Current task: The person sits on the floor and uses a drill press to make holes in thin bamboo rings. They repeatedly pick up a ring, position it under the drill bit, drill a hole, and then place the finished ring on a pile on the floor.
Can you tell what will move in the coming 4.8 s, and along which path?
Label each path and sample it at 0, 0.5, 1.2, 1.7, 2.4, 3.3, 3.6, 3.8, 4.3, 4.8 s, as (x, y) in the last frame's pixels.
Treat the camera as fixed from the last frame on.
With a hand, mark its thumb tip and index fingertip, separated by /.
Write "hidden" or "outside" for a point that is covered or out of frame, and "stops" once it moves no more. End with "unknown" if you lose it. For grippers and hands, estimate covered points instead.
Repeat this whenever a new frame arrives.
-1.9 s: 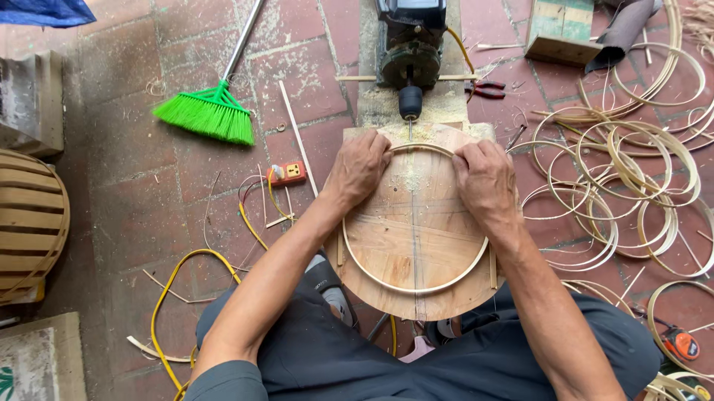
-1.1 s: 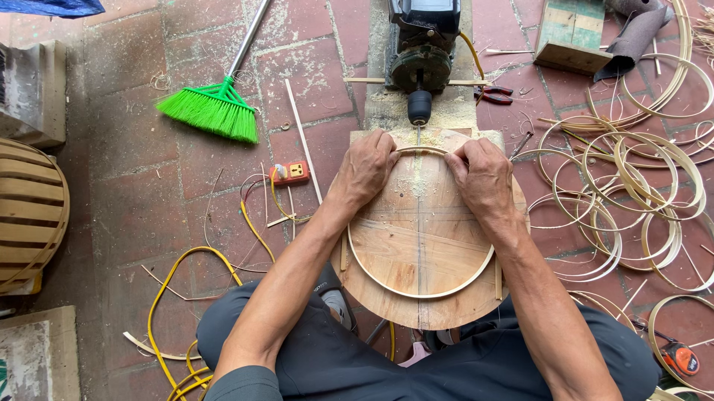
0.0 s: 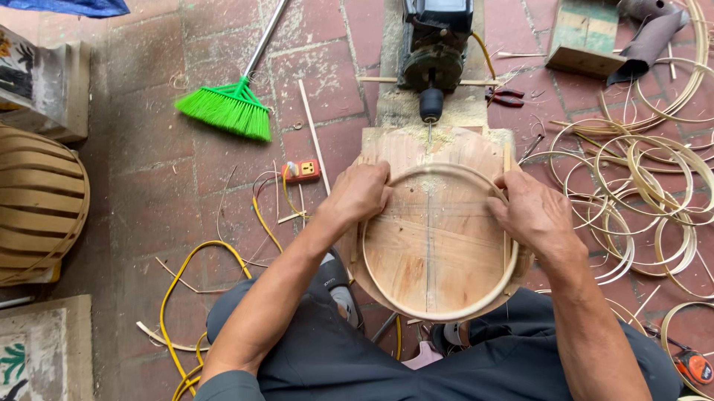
thin bamboo ring: (440, 241) (439, 229) (432, 227) (432, 222) (431, 222) (432, 221) (433, 218) (443, 229) (440, 227) (438, 225)
left hand: (390, 188)/(381, 180) (402, 166)/(393, 164) (404, 166)/(390, 163) (406, 158)/(394, 153) (403, 157)/(392, 155) (404, 154)/(392, 154) (405, 148)/(393, 150) (385, 167)/(379, 165) (407, 164)/(398, 163) (408, 164)/(395, 164)
right hand: (488, 198)/(499, 185) (476, 173)/(484, 165) (470, 171)/(479, 173) (472, 169)/(481, 174) (471, 168)/(479, 170) (473, 165)/(482, 169) (471, 157)/(479, 159) (492, 206)/(508, 191) (480, 180)/(489, 168) (472, 174)/(481, 171)

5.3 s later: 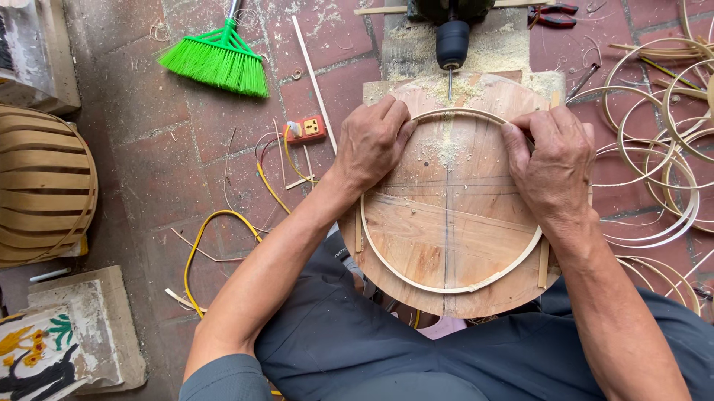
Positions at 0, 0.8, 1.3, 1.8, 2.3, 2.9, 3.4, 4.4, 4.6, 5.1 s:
thin bamboo ring: (452, 200) (452, 193) (451, 190) (448, 191) (453, 222) (451, 212) (450, 206) (450, 203) stops
left hand: (414, 123)/(400, 121) (412, 116)/(399, 112) (411, 112)/(397, 109) (407, 105)/(395, 104) (427, 148)/(411, 125) (413, 131)/(393, 129) (411, 127)/(394, 125) (409, 124)/(393, 123) stops
right hand: (504, 127)/(517, 132) (504, 115)/(519, 121) (504, 110)/(519, 116) (499, 105)/(513, 108) (499, 143)/(504, 131) (494, 140)/(508, 137) (511, 143)/(520, 146) (510, 134)/(524, 141) (508, 133)/(522, 140) (505, 129)/(521, 135)

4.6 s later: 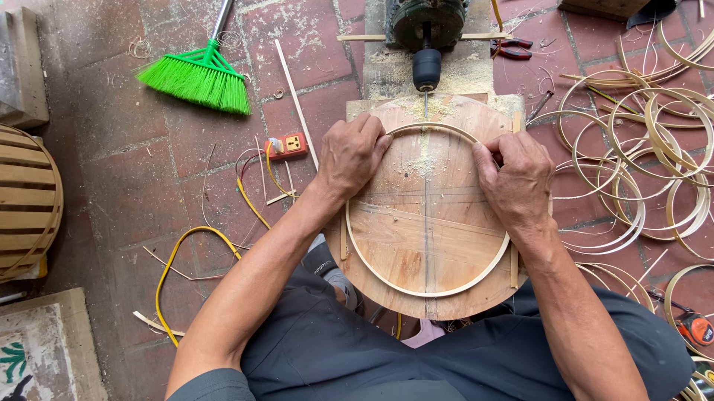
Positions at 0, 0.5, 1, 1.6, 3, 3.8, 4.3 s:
thin bamboo ring: (428, 209) (428, 206) (428, 205) (430, 204) (426, 212) (437, 238) (434, 228)
left hand: (390, 139)/(376, 138) (389, 137)/(374, 134) (389, 135)/(374, 133) (387, 136)/(374, 134) (387, 136)/(372, 134) (382, 165)/(374, 165) (385, 163)/(380, 156)
right hand: (476, 148)/(488, 154) (473, 145)/(487, 149) (474, 140)/(489, 146) (474, 141)/(488, 146) (479, 140)/(489, 139) (505, 196)/(517, 190) (488, 164)/(498, 165)

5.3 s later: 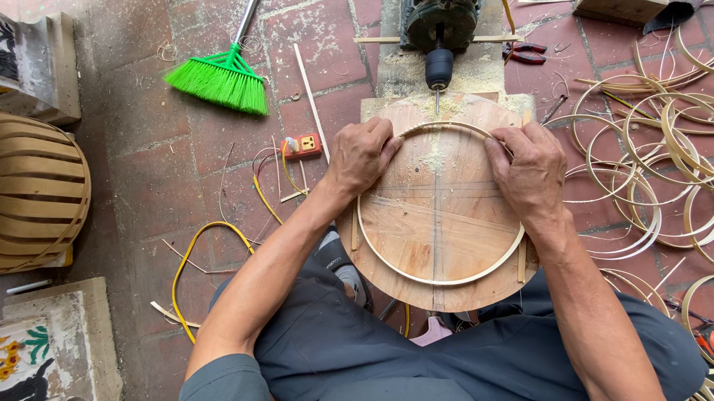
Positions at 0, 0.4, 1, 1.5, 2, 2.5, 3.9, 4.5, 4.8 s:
left hand: (400, 141)/(384, 140) (401, 139)/(385, 138) (397, 137)/(381, 138) (397, 137)/(381, 138) (396, 137)/(380, 138) (394, 137)/(379, 138) (295, 134)/(298, 134) (321, 135)/(320, 134) (541, 287)/(586, 206)
right hand: (487, 141)/(496, 135) (487, 138)/(495, 133) (481, 136)/(491, 133) (482, 135)/(491, 130) (482, 130)/(489, 125) (478, 133)/(485, 128) (617, 357)/(645, 364) (698, 375)/(708, 362) outside

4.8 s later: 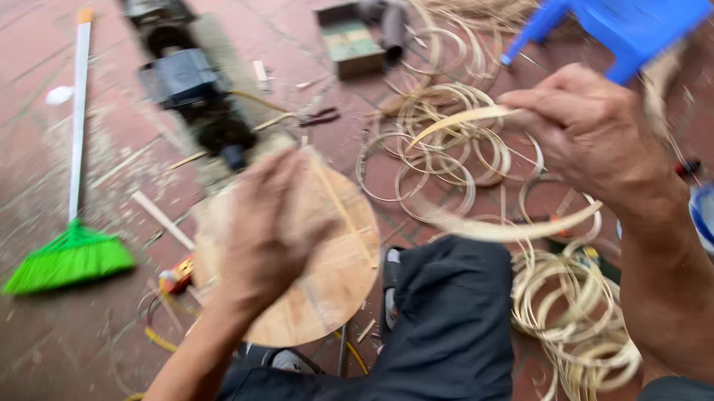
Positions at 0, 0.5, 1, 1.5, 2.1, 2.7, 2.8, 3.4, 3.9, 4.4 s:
thin bamboo ring: (504, 173) (311, 256) (296, 226) (289, 230) (291, 229) (288, 233) (288, 231) (288, 231) (296, 238) (305, 242)
left hand: (328, 228)/(294, 164) (256, 208)/(248, 185) (229, 214)/(221, 196) (231, 209)/(223, 206) (217, 194)/(226, 209) (237, 191)/(234, 184) (240, 189)/(232, 187) (240, 188)/(233, 190) (244, 194)/(234, 197) (253, 196)/(243, 196)
right hand: (514, 123)/(512, 103) (335, 189)/(318, 165) (306, 167)/(303, 158) (301, 173)/(300, 165) (298, 169)/(298, 164) (280, 172)/(286, 167) (279, 171)/(287, 166) (280, 170)/(288, 166) (283, 174)/(291, 169) (286, 181)/(286, 176)

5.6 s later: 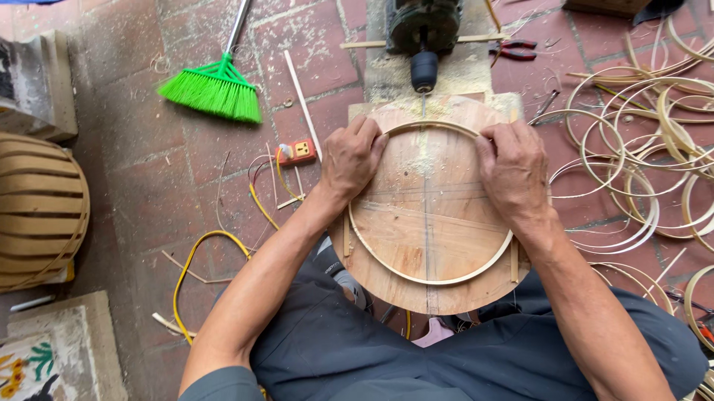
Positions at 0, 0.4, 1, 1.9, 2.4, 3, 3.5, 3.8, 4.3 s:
thin bamboo ring: (432, 203) (435, 196) (432, 199) (433, 199) (434, 198) (436, 197) (454, 219) (438, 202) (434, 202)
left hand: (386, 136)/(374, 136) (389, 132)/(376, 131) (386, 133)/(375, 131) (389, 133)/(376, 132) (389, 132)/(376, 135) (377, 132)/(371, 134) (419, 148)/(409, 144) (398, 147)/(387, 130) (400, 130)/(387, 131)
right hand: (478, 139)/(486, 135) (477, 130)/(491, 131) (472, 133)/(484, 134) (474, 131)/(487, 135) (476, 130)/(486, 136) (510, 171)/(523, 154) (474, 147)/(484, 125) (492, 142)/(493, 131) (485, 145)/(490, 136)

